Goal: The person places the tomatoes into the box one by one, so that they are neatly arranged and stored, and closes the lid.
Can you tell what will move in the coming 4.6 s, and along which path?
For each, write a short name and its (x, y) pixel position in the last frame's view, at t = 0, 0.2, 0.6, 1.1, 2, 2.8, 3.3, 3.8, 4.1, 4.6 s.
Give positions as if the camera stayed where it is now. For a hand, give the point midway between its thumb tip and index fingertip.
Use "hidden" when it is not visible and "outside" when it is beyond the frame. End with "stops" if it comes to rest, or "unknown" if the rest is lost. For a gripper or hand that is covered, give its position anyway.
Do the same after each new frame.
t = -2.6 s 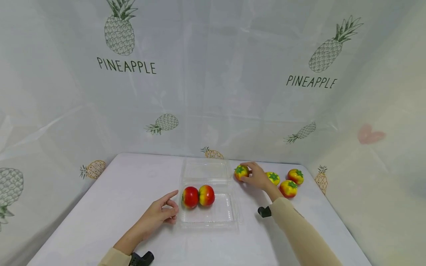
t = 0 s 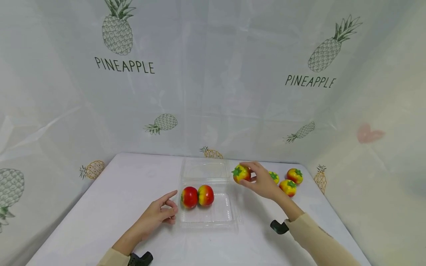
red and yellow tomato: (242, 174) (242, 176) (238, 180) (234, 184) (230, 187) (226, 192) (225, 192) (224, 193) stops
right hand: (241, 175) (241, 177) (236, 182) (231, 187) (226, 190) (223, 194) (221, 195) (220, 197) stops

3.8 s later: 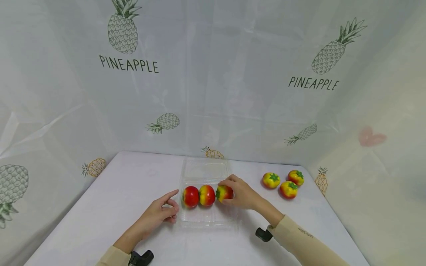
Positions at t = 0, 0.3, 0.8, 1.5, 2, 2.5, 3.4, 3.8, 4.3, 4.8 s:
right hand: (221, 197) (220, 197) (219, 199) (218, 199) (217, 198) (219, 197) (238, 189) (249, 188) (263, 185) (271, 177)

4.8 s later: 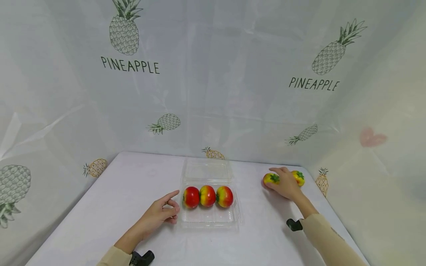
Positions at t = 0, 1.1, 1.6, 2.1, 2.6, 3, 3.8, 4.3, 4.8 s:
red and yellow tomato: (271, 180) (265, 179) (260, 179) (257, 177) (255, 177) (255, 177) (254, 185) (255, 186) (249, 182)
right hand: (271, 178) (266, 179) (261, 180) (256, 179) (254, 178) (253, 178) (255, 184) (255, 187) (248, 184)

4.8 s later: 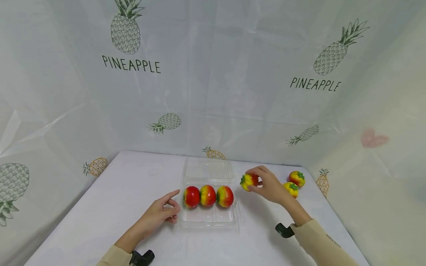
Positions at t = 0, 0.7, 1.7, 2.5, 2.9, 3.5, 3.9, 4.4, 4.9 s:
red and yellow tomato: (250, 182) (224, 194) (194, 210) (191, 213) stops
right hand: (248, 184) (221, 196) (189, 214) (187, 215) stops

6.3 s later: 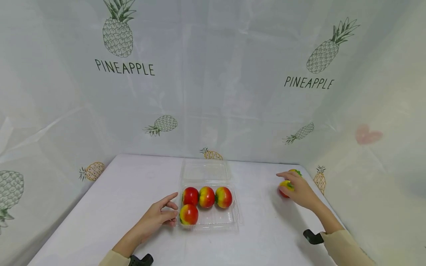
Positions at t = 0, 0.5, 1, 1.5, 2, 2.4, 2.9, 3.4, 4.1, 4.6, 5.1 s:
red and yellow tomato: (286, 189) (286, 189) (287, 190) (287, 193) (283, 196) (281, 195) (280, 195) (272, 192) (255, 189) (239, 193) (227, 197)
right hand: (282, 184) (289, 184) (287, 187) (288, 193) (288, 196) (283, 195) (283, 195) (275, 192) (256, 190) (239, 193) (227, 197)

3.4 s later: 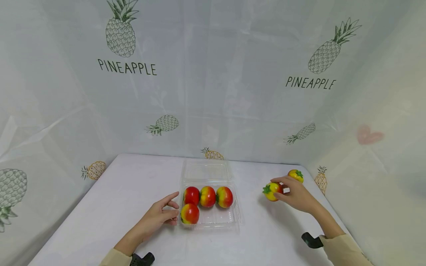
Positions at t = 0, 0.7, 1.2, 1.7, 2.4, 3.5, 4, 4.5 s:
red and yellow tomato: (273, 191) (256, 189) (240, 192) (228, 197) (217, 206) (211, 213) stops
right hand: (276, 191) (257, 189) (240, 192) (228, 197) (215, 207) (206, 215) (204, 218) (202, 219)

